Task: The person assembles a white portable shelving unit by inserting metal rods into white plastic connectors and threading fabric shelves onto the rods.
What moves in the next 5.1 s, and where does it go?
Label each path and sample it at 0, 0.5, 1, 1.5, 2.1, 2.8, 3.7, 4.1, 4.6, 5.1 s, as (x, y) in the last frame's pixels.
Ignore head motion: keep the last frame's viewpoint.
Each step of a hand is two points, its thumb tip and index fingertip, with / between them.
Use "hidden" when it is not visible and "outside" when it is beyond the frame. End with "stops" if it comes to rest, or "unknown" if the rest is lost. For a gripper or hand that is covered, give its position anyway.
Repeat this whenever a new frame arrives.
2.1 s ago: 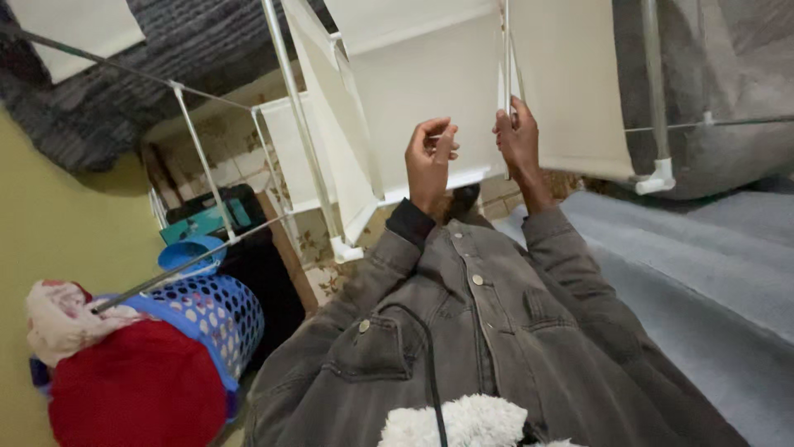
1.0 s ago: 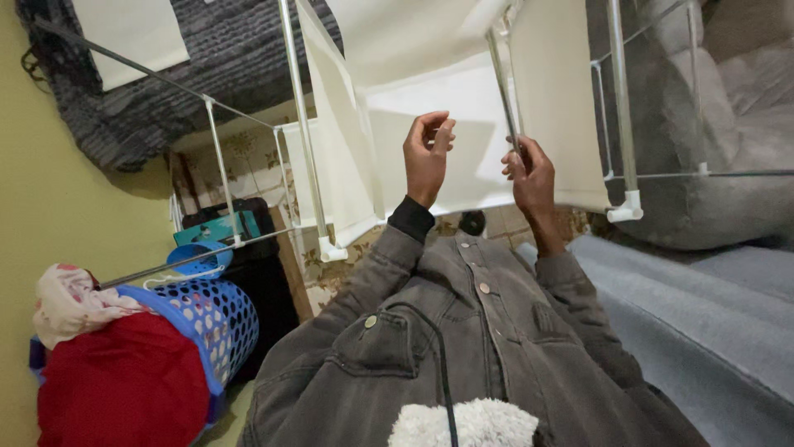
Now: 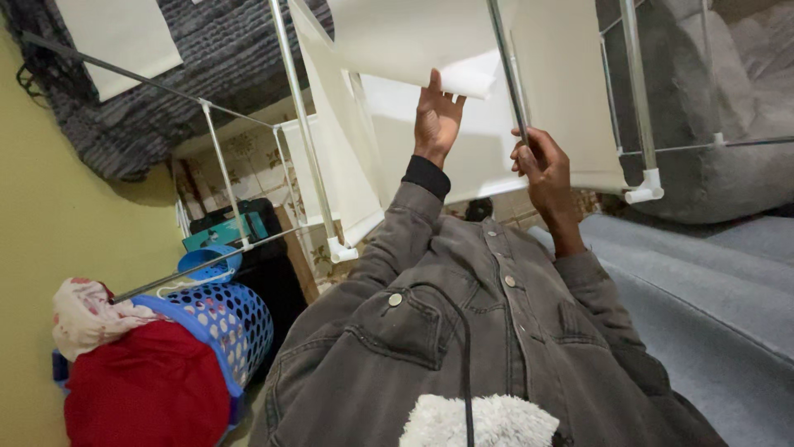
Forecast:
silver metal rod: (506, 62) (542, 62) (561, 52) (582, 83) (737, 246) (728, 216) (747, 221) (768, 224) outside outside
white fabric shelf panel: (416, 31) (436, 54) (478, 32) (517, 51) (482, 87) (531, 169) (521, 118) (556, 105) (533, 99) (578, 87)
left hand: (431, 81)/(435, 75) (446, 124)/(460, 117) (453, 150)/(487, 129) (478, 193)/(492, 170) (492, 176)/(504, 169) (473, 228)/(502, 208) (490, 203)/(500, 192) (489, 212)/(516, 192) (514, 189)/(536, 178) (556, 184)/(561, 186)
right hand: (519, 143)/(512, 127) (527, 144)/(521, 136) (539, 174)/(537, 157) (544, 216)/(540, 184) (713, 254)/(675, 229) (763, 225)/(737, 220) (749, 218)/(738, 215) (750, 210)/(743, 210) (736, 193)/(730, 192) (722, 183)/(716, 187)

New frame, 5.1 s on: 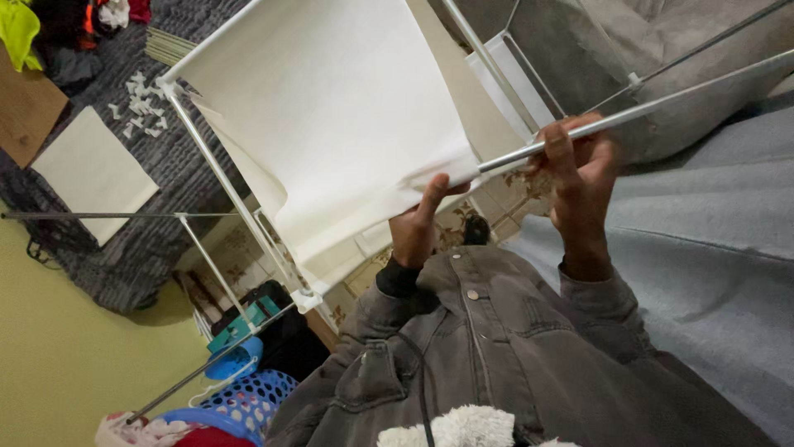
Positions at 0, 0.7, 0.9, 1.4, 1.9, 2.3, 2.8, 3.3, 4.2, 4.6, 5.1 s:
silver metal rod: (623, 117) (612, 114) (609, 121) (622, 135) (614, 132) (609, 146) (560, 148) (499, 177) (457, 195) (438, 207) (428, 216)
white fabric shelf panel: (335, 112) (334, 120) (333, 119) (335, 119) (339, 115) (336, 117) (335, 112) (328, 126) (332, 138) stops
left hand: (438, 179)/(452, 178) (459, 181)/(488, 188) (429, 187)/(468, 180) (420, 182)/(470, 175) (415, 190)/(430, 186) (422, 204)/(432, 199) (419, 204)/(433, 200) (413, 210)/(435, 211) (384, 224)/(405, 225) (390, 226)/(417, 240) (390, 231)/(414, 239)
right hand: (555, 130)/(558, 134) (545, 135)/(538, 145) (560, 128)/(557, 138) (535, 147)/(539, 166) (529, 157)/(529, 157) (528, 168)/(526, 174) (543, 146)/(534, 146) (515, 165)/(509, 168) (511, 167)/(492, 177) (514, 164)/(483, 173) (514, 171)/(477, 182)

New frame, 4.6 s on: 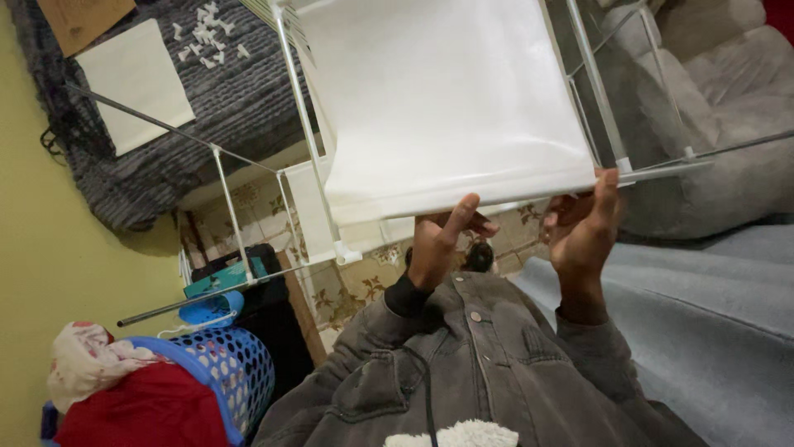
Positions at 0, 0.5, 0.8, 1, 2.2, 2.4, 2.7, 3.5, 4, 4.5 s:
silver metal rod: (521, 196) (509, 202) (507, 205) (491, 209) (504, 212) (500, 210) (502, 202) (504, 213) (508, 218) (505, 220)
white fabric shelf panel: (447, 97) (446, 99) (453, 112) (450, 126) (456, 140) (452, 142) (457, 146) (470, 162) (472, 169) (470, 172)
left hand: (471, 200)/(488, 223) (471, 204)/(485, 221) (473, 208)/(487, 224) (474, 207)/(489, 217) (493, 225)/(509, 210) (467, 236)/(486, 223) (425, 270)/(430, 260) (349, 261)/(341, 249) (342, 263)/(335, 251) (344, 263)/(330, 246)
right hand: (614, 174)/(574, 177) (612, 180)/(565, 184) (626, 179)/(577, 163) (599, 186)/(559, 184) (569, 202)/(547, 216) (564, 185)/(538, 205) (580, 179)/(549, 184) (578, 190)/(549, 195) (576, 196)/(550, 199) (571, 205)/(553, 223)

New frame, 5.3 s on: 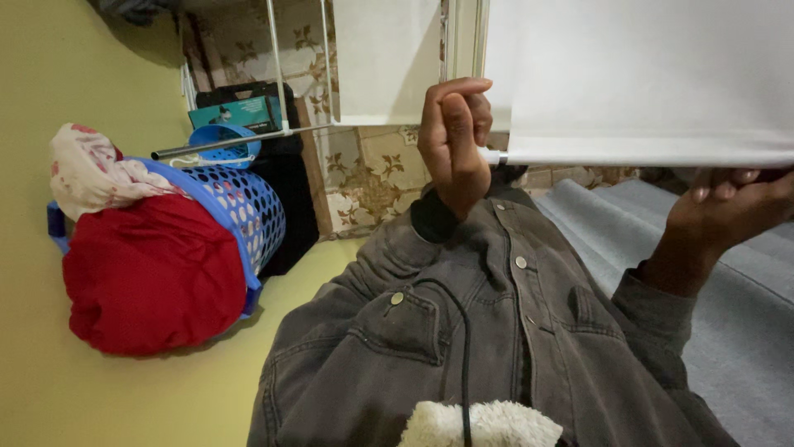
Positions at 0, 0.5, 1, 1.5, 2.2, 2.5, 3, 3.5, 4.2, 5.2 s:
silver metal rod: (670, 161) (667, 153) (750, 148) (788, 158) (791, 171) outside outside outside (787, 171) outside
white fabric shelf panel: (655, 72) (657, 73) (775, 16) outside outside outside outside outside outside outside
left hand: (453, 99)/(484, 84) (464, 94)/(494, 79) (630, 99)/(614, 60) outside outside outside outside outside outside outside
right hand: outside/(731, 179) outside/(751, 153) outside outside outside outside outside outside outside outside

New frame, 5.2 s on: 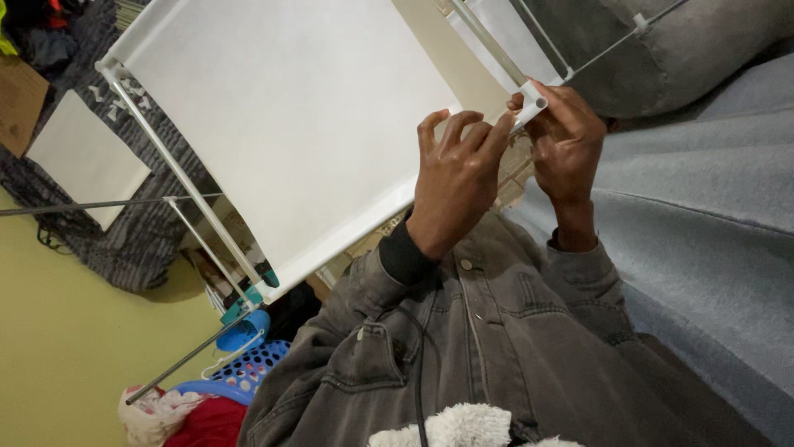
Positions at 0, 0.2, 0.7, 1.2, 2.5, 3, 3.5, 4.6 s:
silver metal rod: (395, 214) (396, 212) (404, 201) (434, 182) (440, 182) (436, 186) (441, 186) (467, 154)
white fabric shelf panel: (295, 122) (296, 120) (299, 120) (351, 108) (352, 130) stops
left hand: (495, 143)/(508, 113) (495, 142)/(508, 109) (494, 145)/(506, 108) (489, 176)/(476, 133) (207, 338)/(250, 311) (208, 331)/(253, 311) (218, 323)/(252, 316) (212, 346)/(228, 358)
right hand: (524, 108)/(526, 78) (522, 111)/(526, 79) (516, 118)/(521, 88) (509, 155)/(533, 103) (539, 133)/(508, 90) (485, 124)/(499, 96) (493, 143)/(491, 100) (243, 371)/(268, 351)

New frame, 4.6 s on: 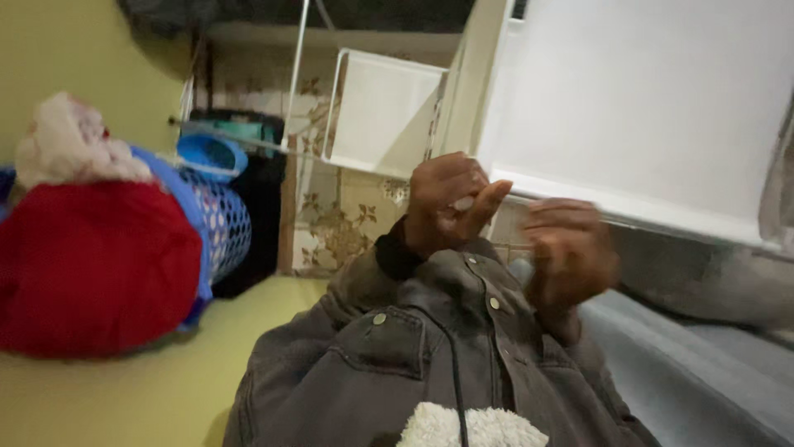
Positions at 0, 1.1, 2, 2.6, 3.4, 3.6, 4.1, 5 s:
left hand: (512, 184)/(488, 205) (222, 154)/(210, 183) outside outside (215, 34)/(230, 29) (211, 53)/(232, 51) (214, 1)/(224, 13) outside
right hand: (551, 236)/(538, 234) (267, 148)/(274, 152) (206, 45)/(214, 54) (226, 17)/(235, 24) (271, 89)/(282, 91) (271, 104)/(277, 103) (260, 130)/(264, 136) outside

